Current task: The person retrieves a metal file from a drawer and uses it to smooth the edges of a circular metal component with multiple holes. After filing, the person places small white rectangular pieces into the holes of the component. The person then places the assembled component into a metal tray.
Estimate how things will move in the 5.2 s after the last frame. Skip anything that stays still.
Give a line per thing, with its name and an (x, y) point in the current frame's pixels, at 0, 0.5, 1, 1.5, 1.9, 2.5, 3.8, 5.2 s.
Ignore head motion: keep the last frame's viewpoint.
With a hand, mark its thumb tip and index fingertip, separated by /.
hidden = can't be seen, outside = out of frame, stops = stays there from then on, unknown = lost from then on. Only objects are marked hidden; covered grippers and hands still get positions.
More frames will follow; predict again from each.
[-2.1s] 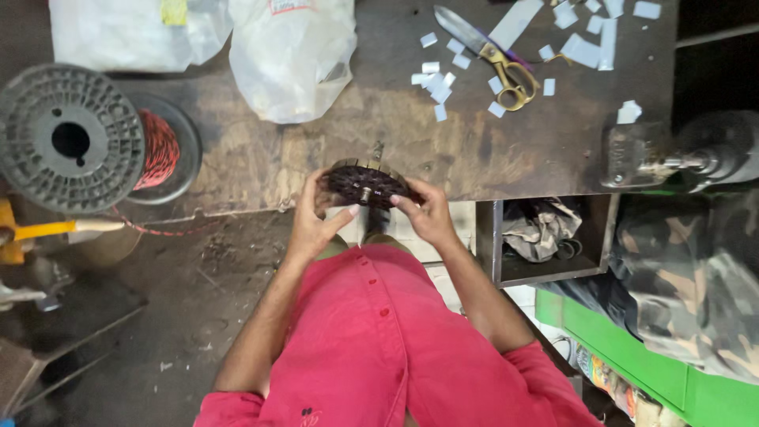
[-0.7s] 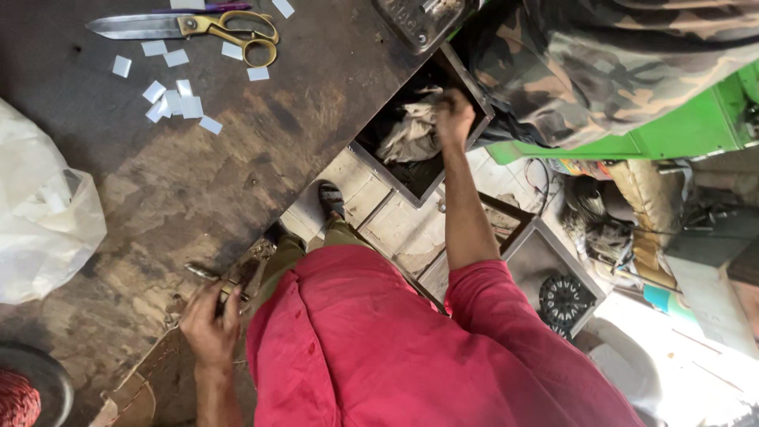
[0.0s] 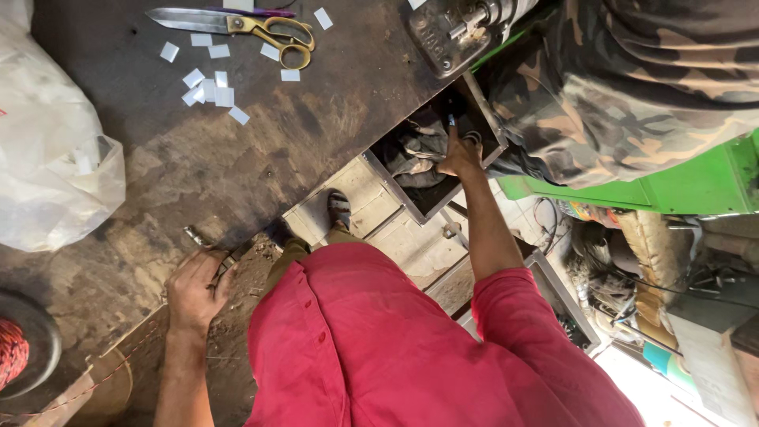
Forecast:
round slotted metal stator with shaft: (217, 266) (218, 263) (217, 263) (218, 257) (221, 264) (224, 263) (227, 277) (222, 289)
long flat metal file: hidden hidden hidden hidden hidden hidden (339, 305) (330, 373)
crumpled dirty rag: (421, 158) (417, 147) (413, 145) (420, 144) (412, 153) (405, 153) (391, 188) (391, 188)
left hand: (232, 263)/(222, 258) (233, 262)/(223, 253) (228, 263)/(222, 255) (232, 258)/(224, 254) (233, 261)/(225, 254) (235, 262)/(223, 253) (242, 278)/(229, 269) (244, 290)/(223, 279)
right hand: (444, 167)/(457, 117) (447, 135)/(450, 122) (432, 118)/(444, 105) (414, 179)/(417, 166) (424, 125)/(429, 117) (413, 147)/(419, 132) (321, 363)/(337, 316) (278, 333)/(266, 321)

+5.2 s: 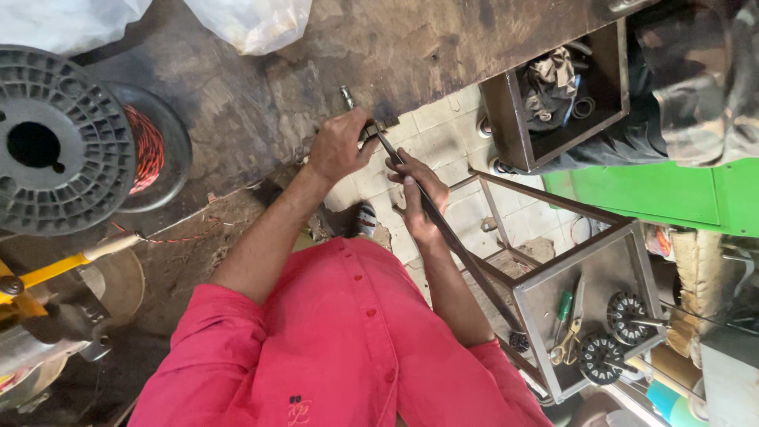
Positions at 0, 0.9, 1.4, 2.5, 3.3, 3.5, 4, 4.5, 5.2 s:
round slotted metal stator with shaft: (364, 129) (367, 124) (374, 145) (357, 135) (368, 131) (368, 121) (379, 131) (377, 138) (377, 116)
long flat metal file: (445, 229) (444, 219) (521, 217) (385, 171) (398, 170) (399, 85) (429, 125) (423, 180) (419, 80)
left hand: (379, 139)/(371, 118) (379, 135)/(371, 115) (375, 129)/(363, 129) (344, 146)/(348, 145) (351, 137)/(364, 138) (357, 139)/(368, 141) (362, 139)/(380, 143) (368, 143)/(381, 146) (367, 126)/(379, 135)
right hand: (411, 176)/(400, 165) (406, 172)/(395, 162) (454, 213)/(448, 211) (399, 188)/(396, 158) (406, 191)/(403, 161) (404, 127)/(406, 97) (426, 145)/(429, 117) (422, 189)/(422, 158) (420, 130)/(425, 103)

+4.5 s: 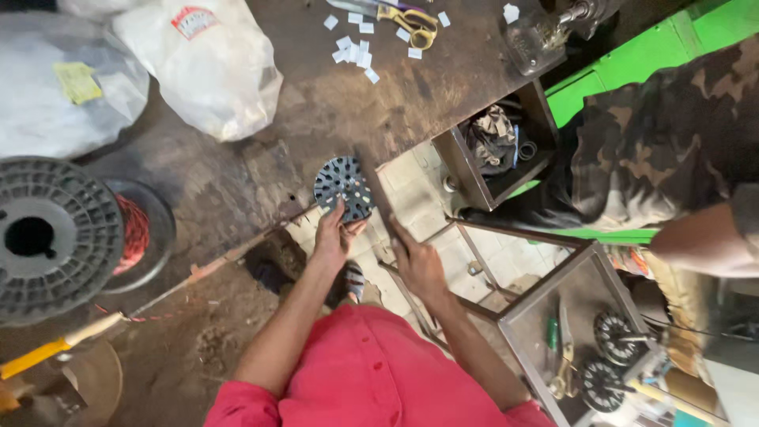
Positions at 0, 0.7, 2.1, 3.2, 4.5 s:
round slotted metal stator with shaft: (344, 189) (342, 169) (341, 161) (337, 155) (342, 164)
long flat metal file: (389, 222) (374, 135) (365, 138) (361, 142) (376, 140)
left hand: (336, 194)/(349, 195) (333, 179)/(346, 186) (335, 174)/(346, 176) (331, 170)/(342, 173) (331, 169)/(342, 170)
right hand: (389, 229)/(386, 201) (381, 177)/(382, 154) (374, 177)/(373, 151) (375, 171)/(370, 145) (382, 172)/(382, 147)

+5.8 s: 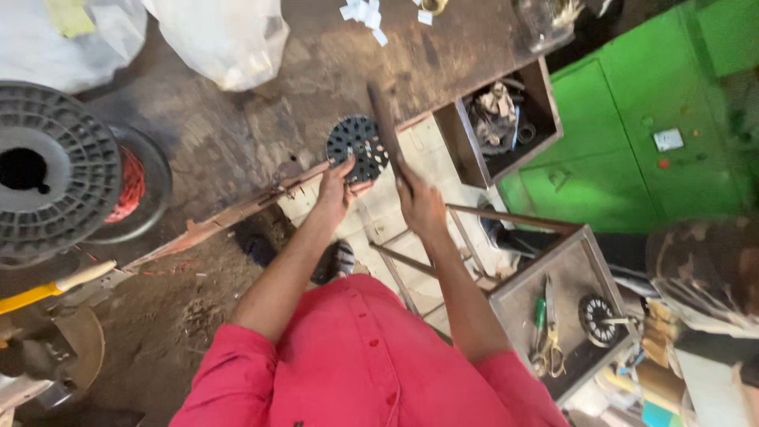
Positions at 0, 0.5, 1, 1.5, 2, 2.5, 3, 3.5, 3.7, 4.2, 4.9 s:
round slotted metal stator with shaft: (357, 149) (360, 148) (365, 192) (355, 150) (348, 155) (353, 167) (348, 159) (360, 165) (354, 158) (359, 171) (368, 162)
long flat metal file: (397, 164) (393, 199) (434, 184) (419, 204) (383, 192) (399, 180) (386, 207) (394, 199) (384, 139) (404, 201) (402, 126)
left hand: (350, 156)/(359, 154) (348, 146)/(357, 150) (365, 209)/(359, 201) (339, 167)/(342, 147) (331, 187)/(333, 161) (347, 178)/(348, 175) (345, 174)/(352, 170) (345, 163)/(357, 166) (343, 171)/(355, 170) (353, 176)/(360, 173) (354, 163)/(361, 162)
right hand: (395, 177)/(394, 152) (393, 196)/(392, 170) (434, 189)/(436, 168) (421, 220)/(420, 198) (389, 217)/(387, 194) (392, 183)/(392, 155) (389, 213)/(387, 188) (394, 209)/(391, 184) (391, 171)/(391, 144) (404, 210)/(404, 182) (404, 158)/(408, 134)

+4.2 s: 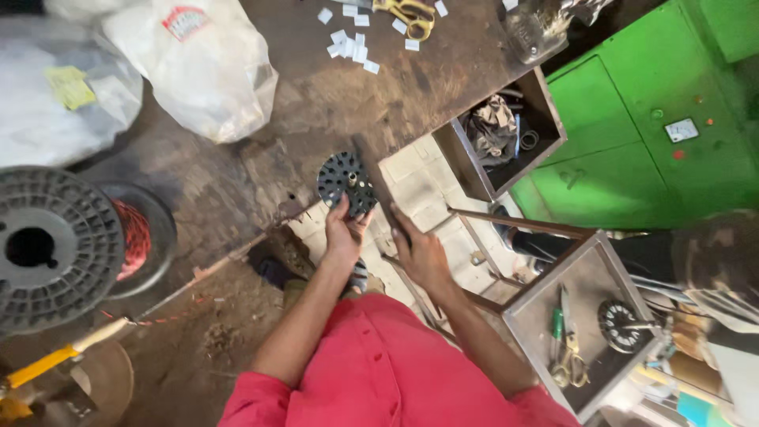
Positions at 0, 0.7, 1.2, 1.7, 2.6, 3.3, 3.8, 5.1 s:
round slotted metal stator with shaft: (346, 185) (354, 175) (358, 203) (330, 199) (330, 158) (342, 176) (336, 180) (338, 174)
long flat metal file: (389, 216) (385, 137) (397, 142) (406, 166) (407, 165) (387, 189) (367, 184) (357, 158)
left hand: (340, 191)/(348, 186) (338, 178)/(347, 176) (350, 208)/(345, 203) (329, 181)/(318, 158) (340, 158)/(324, 139) (348, 184)/(348, 165) (349, 180)/(343, 170) (354, 182)/(346, 171)
right hand: (390, 225)/(388, 196) (389, 170)/(392, 145) (397, 156)/(402, 131) (408, 180)/(410, 157) (409, 184)/(413, 161) (394, 215)/(402, 179) (385, 214)/(379, 186) (373, 185)/(373, 157)

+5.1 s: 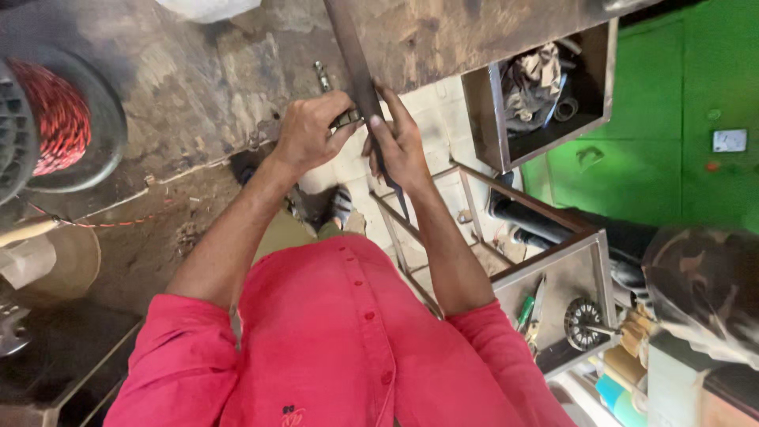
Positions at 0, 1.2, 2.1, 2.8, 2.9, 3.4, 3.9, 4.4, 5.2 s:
round slotted metal stator with shaft: (342, 117) (339, 106) (337, 119) (344, 135) (344, 128) (342, 120) (346, 126) (341, 122) (341, 129)
long flat metal file: (366, 101) (382, 86) (377, 98) (390, 212) (382, 126) (385, 98) (383, 88) (386, 104) (377, 132)
right hand: (380, 137)/(386, 103) (385, 127)/(385, 102) (383, 127)/(384, 100) (394, 207)/(389, 182) (388, 148)/(388, 125) (384, 134)/(385, 108) (388, 112)/(388, 85) (394, 133)/(395, 107) (382, 154)/(381, 138)

